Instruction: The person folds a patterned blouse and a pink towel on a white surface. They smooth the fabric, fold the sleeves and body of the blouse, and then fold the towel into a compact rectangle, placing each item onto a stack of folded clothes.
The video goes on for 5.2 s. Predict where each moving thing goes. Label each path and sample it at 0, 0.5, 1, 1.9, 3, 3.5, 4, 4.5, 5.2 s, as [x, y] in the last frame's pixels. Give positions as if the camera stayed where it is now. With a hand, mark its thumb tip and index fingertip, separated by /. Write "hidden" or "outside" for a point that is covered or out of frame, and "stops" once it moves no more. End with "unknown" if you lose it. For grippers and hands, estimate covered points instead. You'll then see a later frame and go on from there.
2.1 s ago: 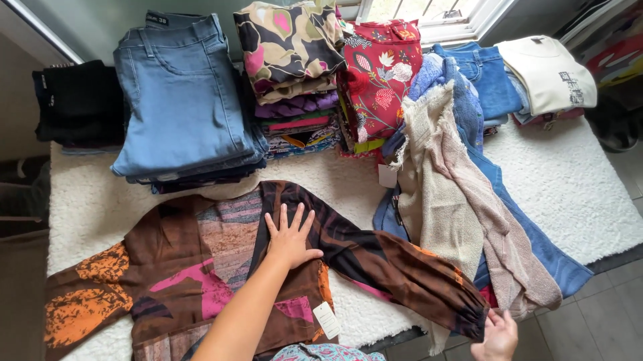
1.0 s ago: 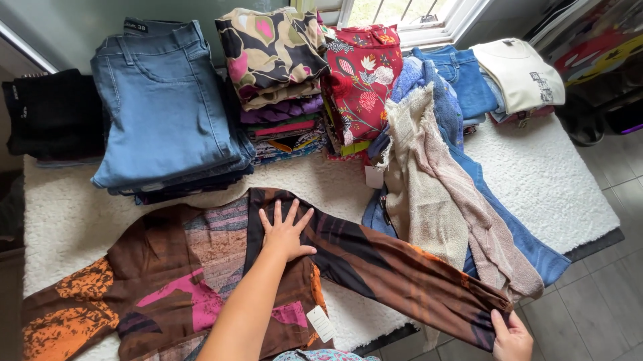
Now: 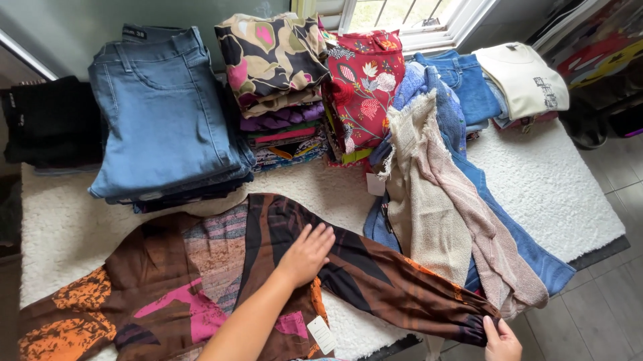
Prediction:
brown patterned blouse: [219, 287] [220, 291] [199, 331] [211, 313] [211, 293] [196, 305] [209, 307] [216, 297] [214, 285]
left hand: [329, 257]/[332, 232] [330, 271]/[320, 230] outside [150, 347]/[131, 349] outside outside [236, 355]/[242, 331] [170, 311]/[141, 291] [168, 296]/[129, 268]
right hand: [486, 315]/[492, 313] [485, 313]/[499, 310] [418, 283]/[423, 261] [252, 334]/[250, 314] [260, 307]/[268, 263] [245, 288]/[261, 257] [304, 258]/[272, 265] [293, 264]/[314, 246] [251, 292]/[258, 253]

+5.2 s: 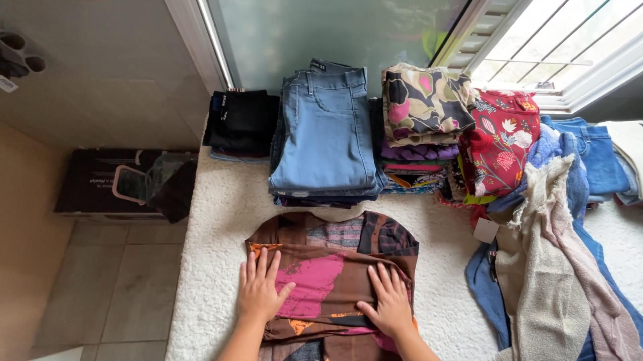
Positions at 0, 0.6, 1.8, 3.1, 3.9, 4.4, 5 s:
brown patterned blouse: [334, 286] [334, 290] [337, 324] [332, 333] [331, 330] [333, 328] [333, 323]
left hand: [296, 284]/[278, 252] [268, 240]/[252, 226] [289, 294]/[300, 280] outside outside outside/[257, 359] outside/[256, 359]
right hand: [359, 301]/[371, 267] [402, 235]/[412, 224] [393, 287]/[386, 278] outside outside outside outside/[393, 358]

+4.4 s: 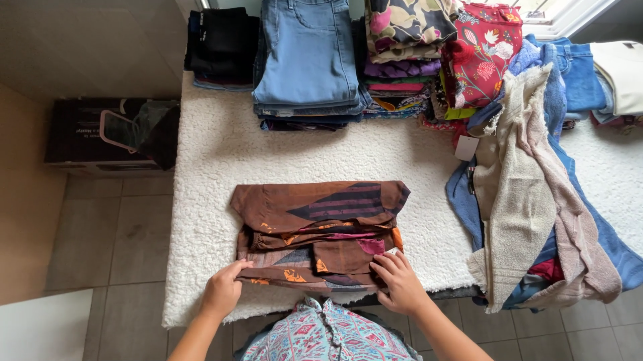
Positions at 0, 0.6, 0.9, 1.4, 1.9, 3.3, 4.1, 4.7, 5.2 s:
brown patterned blouse: [320, 236] [319, 231] [318, 223] [322, 216] [321, 209] [320, 214] [360, 204] [373, 203] [361, 209]
left hand: [233, 281]/[250, 264] [234, 275]/[249, 261] [236, 253]/[245, 242] [246, 204]/[237, 202] [321, 214]/[321, 194] [260, 216]/[238, 215] [369, 203]/[359, 201] [348, 178]/[353, 173] [365, 224]/[368, 198]
right hand: [376, 291]/[370, 263] [389, 274]/[375, 260] [399, 244]/[389, 237] [395, 200]/[397, 196] [323, 216]/[321, 193] [316, 217]/[316, 189] [345, 225]/[339, 209] [388, 215]/[381, 207] [370, 208]/[372, 187]

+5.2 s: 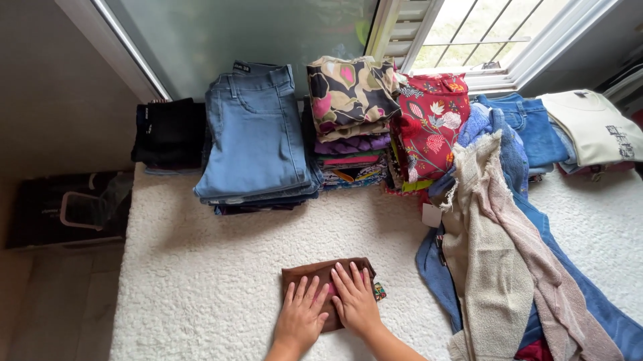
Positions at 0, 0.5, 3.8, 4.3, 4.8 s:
brown patterned blouse: [328, 291] [326, 294] [363, 100] stops
pink towel: [543, 269] [543, 269] [558, 280] [579, 294] outside
left hand: [328, 314]/[328, 286] [285, 329]/[268, 295] unknown
right hand: [332, 296]/[332, 271] [348, 283]/[369, 273] [535, 263]/[554, 279] [553, 290]/[550, 273] outside

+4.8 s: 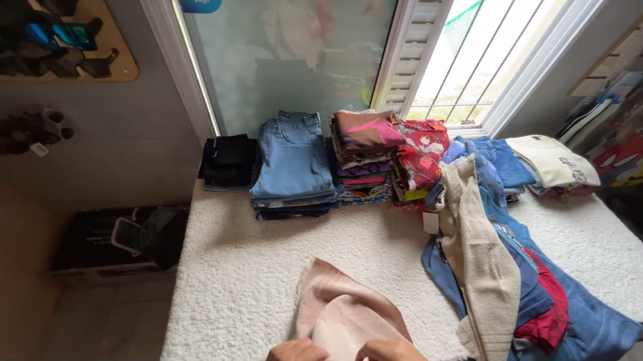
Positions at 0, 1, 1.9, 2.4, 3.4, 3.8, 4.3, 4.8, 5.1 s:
pink towel: [347, 316] [327, 318] [301, 254] [308, 311] [309, 292] [305, 288] [308, 285] [306, 282] [304, 277]
left hand: [325, 355]/outside outside/[121, 312] [86, 350]/[118, 329] outside outside [193, 310]/[189, 310] [202, 295]/[199, 302] [318, 323]/[314, 297] [280, 320]/[271, 286]
right hand: outside [563, 288]/[557, 274] [518, 228]/[510, 220] outside [449, 325]/[445, 324] [419, 277]/[417, 275] [411, 271]/[409, 272] [309, 326]/[307, 290] [337, 311]/[344, 278]

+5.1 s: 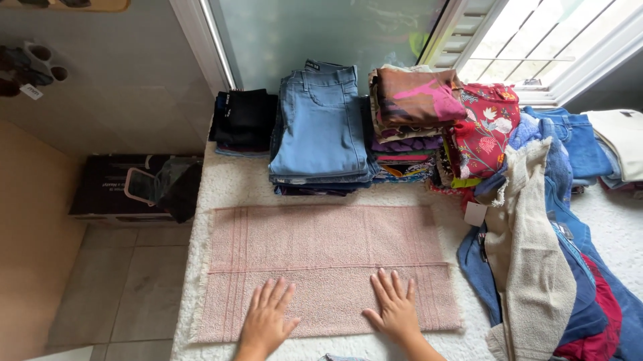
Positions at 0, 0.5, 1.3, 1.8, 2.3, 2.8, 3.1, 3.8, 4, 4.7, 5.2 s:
pink towel: [328, 271] [326, 272] [329, 268] [327, 270] [326, 264] [332, 270] [327, 274] [325, 295] [324, 296] [326, 301] [327, 294]
left hand: [299, 317]/[291, 284] [230, 297]/[207, 272] [266, 283]/[250, 256] [337, 264]/[331, 236] [265, 224]/[252, 205] [233, 216]/[234, 211] [225, 229]/[224, 226] [210, 329]/[214, 327] [210, 335]/[212, 334] [335, 306]/[332, 275] [262, 289]/[248, 260]
right hand: [361, 308]/[372, 275] [415, 290]/[438, 267] [386, 291]/[404, 261] [332, 259]/[334, 233] [383, 230]/[396, 208] [419, 218]/[419, 213] [436, 232]/[438, 227] [442, 323]/[443, 324] [442, 324]/[443, 322] [327, 305]/[326, 278] [391, 286]/[409, 259]

